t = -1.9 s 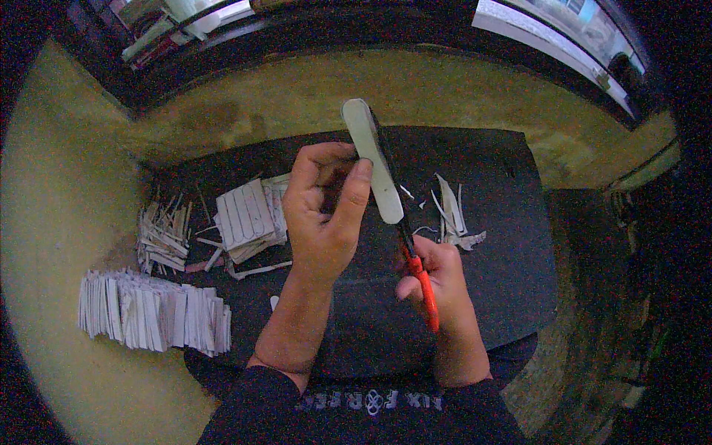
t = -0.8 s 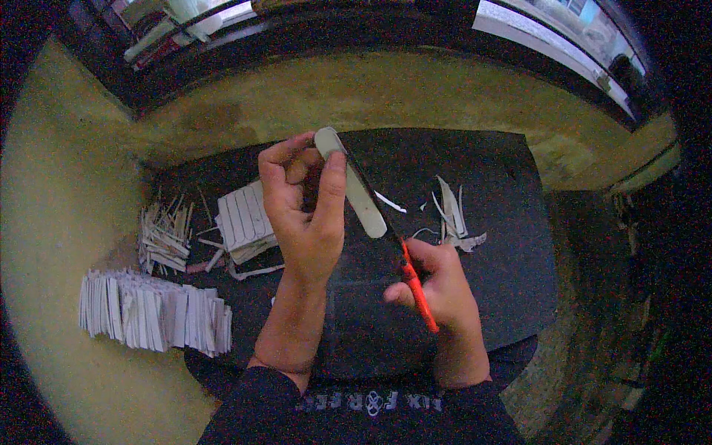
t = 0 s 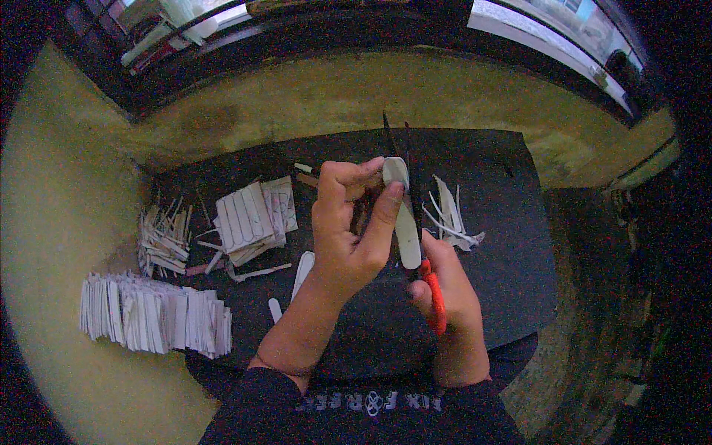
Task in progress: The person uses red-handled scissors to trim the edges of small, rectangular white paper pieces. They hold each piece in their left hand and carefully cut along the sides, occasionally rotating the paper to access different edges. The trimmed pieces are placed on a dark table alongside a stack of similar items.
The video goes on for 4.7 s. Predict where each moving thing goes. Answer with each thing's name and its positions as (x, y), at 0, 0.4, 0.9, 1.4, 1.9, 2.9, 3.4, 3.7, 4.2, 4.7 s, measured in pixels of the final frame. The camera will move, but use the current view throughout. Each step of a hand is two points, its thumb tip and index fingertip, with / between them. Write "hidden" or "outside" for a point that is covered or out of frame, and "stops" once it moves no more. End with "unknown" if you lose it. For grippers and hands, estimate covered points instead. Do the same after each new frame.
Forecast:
red-handled scissors: (421, 245) (421, 244) (420, 244) (419, 242) (416, 240) (421, 233) (418, 233) (417, 233) (423, 225) (433, 218)
rounded white paper strip: (404, 214) (404, 213) (402, 213) (401, 210) (394, 209) (400, 226) (390, 227) (377, 224) (374, 215) (373, 195)
left hand: (397, 188)/(375, 165) (394, 187)/(373, 165) (392, 188)/(372, 165) (392, 185)/(372, 162) (388, 181)/(368, 161) (405, 199)/(390, 172) (397, 197)/(386, 173) (390, 194)/(384, 174) (385, 195)/(387, 163) (377, 188)/(376, 154)
right hand: (397, 297)/(402, 230) (398, 293)/(399, 251) (395, 292)/(400, 257) (397, 287)/(398, 258) (399, 291)/(404, 261) (399, 285)/(414, 231) (399, 285)/(403, 245) (410, 287)/(404, 250) (405, 270)/(410, 235) (428, 255)/(413, 237)

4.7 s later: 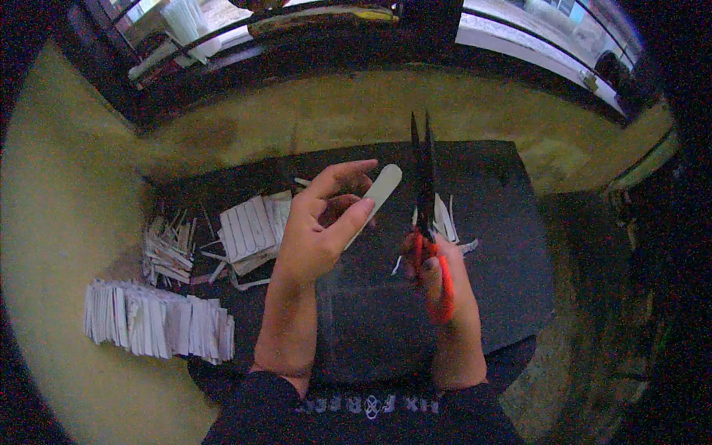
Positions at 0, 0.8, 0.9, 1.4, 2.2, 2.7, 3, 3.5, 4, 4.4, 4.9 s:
red-handled scissors: (426, 227) (406, 235) (408, 239) (415, 237) (401, 233) (414, 237) (414, 238) stops
rounded white paper strip: (368, 206) (336, 189) (330, 187) (348, 206) (343, 180) (361, 204) (362, 208) (362, 208) (359, 208) (354, 205) (346, 195)
left hand: (371, 200)/(370, 168) (354, 179)/(368, 179) (342, 180)/(358, 182) (361, 204)/(379, 215) (359, 173)/(366, 154) (392, 201)/(391, 186) (394, 203)/(390, 186) (394, 204)/(388, 188) (392, 202)/(387, 188) (389, 200)/(384, 184) (385, 200)/(348, 174)
right hand: (420, 261)/(409, 246) (392, 282)/(389, 237) (411, 284)/(387, 252) (429, 287)/(393, 253) (396, 282)/(393, 242) (403, 297)/(410, 238) (416, 296)/(400, 232) (402, 298)/(405, 233) (407, 294)/(393, 239) (415, 295)/(388, 243) (417, 303)/(391, 258)

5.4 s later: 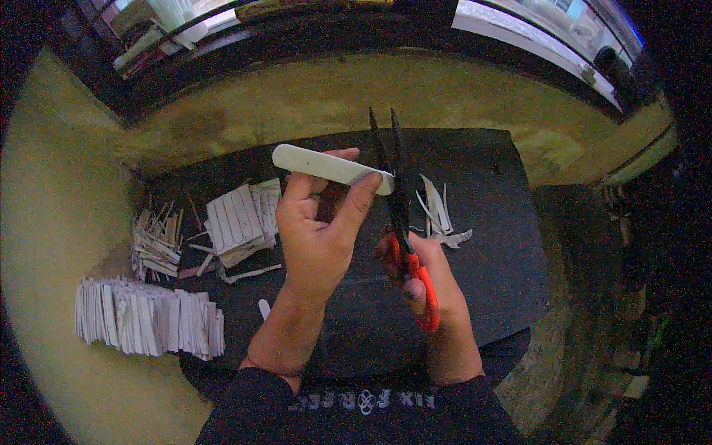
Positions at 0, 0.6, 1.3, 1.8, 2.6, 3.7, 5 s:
rounded white paper strip: (333, 168) (333, 156) (337, 141) (339, 146) (336, 171) (339, 159) (335, 143)
left hand: (373, 182)/(346, 151) (367, 179)/(291, 144) (358, 172)/(305, 124) (363, 171)/(301, 131) (369, 184)/(293, 162) (369, 179)/(304, 144) (353, 171)/(312, 127)
right hand: (418, 296)/(386, 254) (395, 294)/(391, 260) (391, 295)/(389, 264) (387, 303)/(382, 236) (397, 296)/(382, 232) (397, 301)/(382, 237) (383, 302)/(383, 240)

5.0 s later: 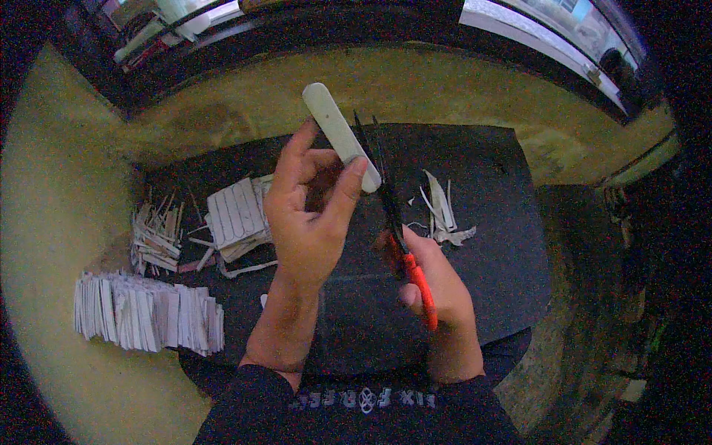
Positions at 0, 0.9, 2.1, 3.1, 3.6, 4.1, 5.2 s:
red-handled scissors: (397, 231) (397, 230) (397, 234) (394, 235) (396, 234) (405, 228) (414, 324)
rounded white paper strip: (342, 137) (346, 146) (342, 138) (341, 137) (344, 138) (332, 138) (356, 309)
left hand: (360, 166)/(317, 119) (367, 170)/(312, 129) (360, 164)/(312, 121) (354, 166)/(320, 119) (358, 166)/(324, 121) (344, 160)/(311, 123) (410, 308)/(404, 290)
right hand: (388, 302)/(387, 237) (389, 304)/(388, 230) (404, 306)/(388, 258) (388, 304)/(393, 266) (392, 300)/(392, 262) (395, 289)/(400, 230) (466, 337)/(402, 342)

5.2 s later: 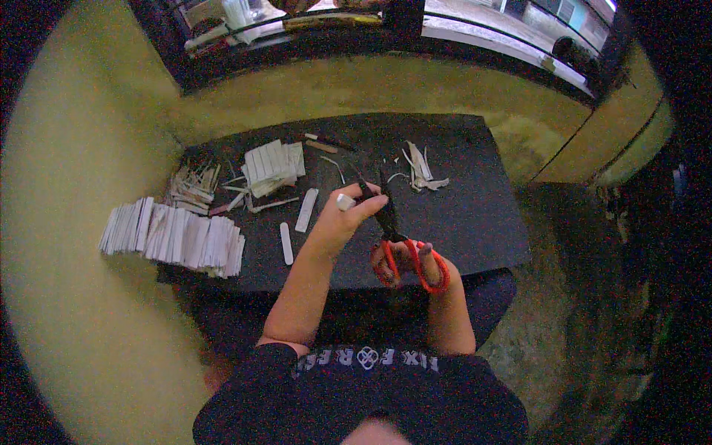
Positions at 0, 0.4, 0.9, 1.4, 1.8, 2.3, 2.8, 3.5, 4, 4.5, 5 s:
red-handled scissors: (393, 235) (409, 234) (425, 237) (428, 226) (402, 225) (378, 232) (377, 239) (385, 242) (390, 244) (390, 251) (381, 246)
rounded white paper strip: (346, 202) (342, 188) (356, 171) (375, 174) (328, 193) (283, 232) (271, 247) (281, 241) (273, 232) stops
rectangular white paper piece: (306, 210) (306, 210) (306, 210) (306, 210) (306, 210) (306, 210) (306, 210) (306, 210) (306, 210) (322, 225) (296, 197)
left hand: (385, 201)/(383, 196) (378, 185)/(378, 187) (383, 166)/(375, 174) (382, 187)/(378, 183) (336, 211)/(339, 197) (286, 241)/(284, 227) (271, 251)/(268, 242) (304, 262)/(296, 243) (292, 254)/(284, 236) (327, 238)/(317, 219) (308, 206)/(306, 194)
right hand: (435, 241)/(384, 264) (450, 245)/(406, 256) (450, 245)/(416, 264) (451, 236)/(416, 252) (388, 246)/(381, 243) (363, 253)/(360, 252) (363, 262)/(361, 257) (375, 265)/(374, 260) (378, 267)/(378, 265) (398, 258)/(375, 272) (365, 285)/(366, 250)

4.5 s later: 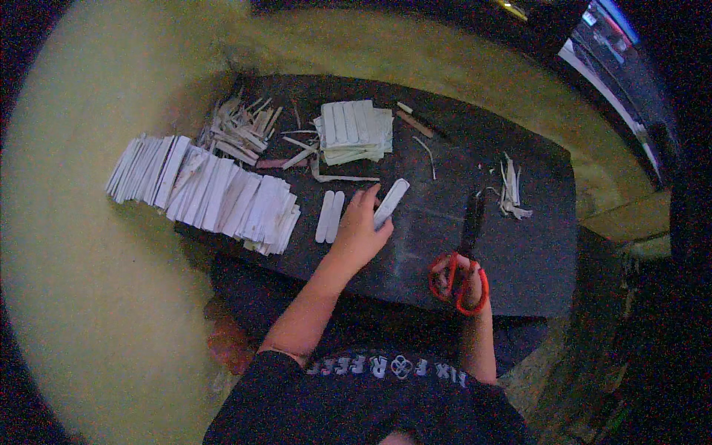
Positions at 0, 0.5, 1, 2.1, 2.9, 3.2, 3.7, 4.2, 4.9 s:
red-handled scissors: (465, 251) (472, 252) (516, 203) (528, 206) (547, 208) (552, 210) (553, 217) (550, 223) (549, 225)
rectangular white paper piece: (390, 202) (416, 179) (514, 154) (546, 149) (566, 163) (576, 162) (579, 167) (575, 177) (573, 183)
left hand: (389, 218)/(380, 192) (422, 193)/(417, 173) (509, 162)/(489, 149) (535, 159)/(519, 129) (547, 186)/(541, 146) (557, 185)/(550, 148) (559, 191)/(554, 154) (556, 202)/(551, 162) (556, 207)/(547, 163)
right hand: (475, 264)/(439, 269) (454, 296)/(449, 250) (514, 239)/(494, 195) (532, 240)/(505, 199) (571, 255)/(510, 200) (579, 264)/(514, 203) (574, 274)/(518, 213) (567, 281)/(516, 219) (566, 284)/(519, 229)

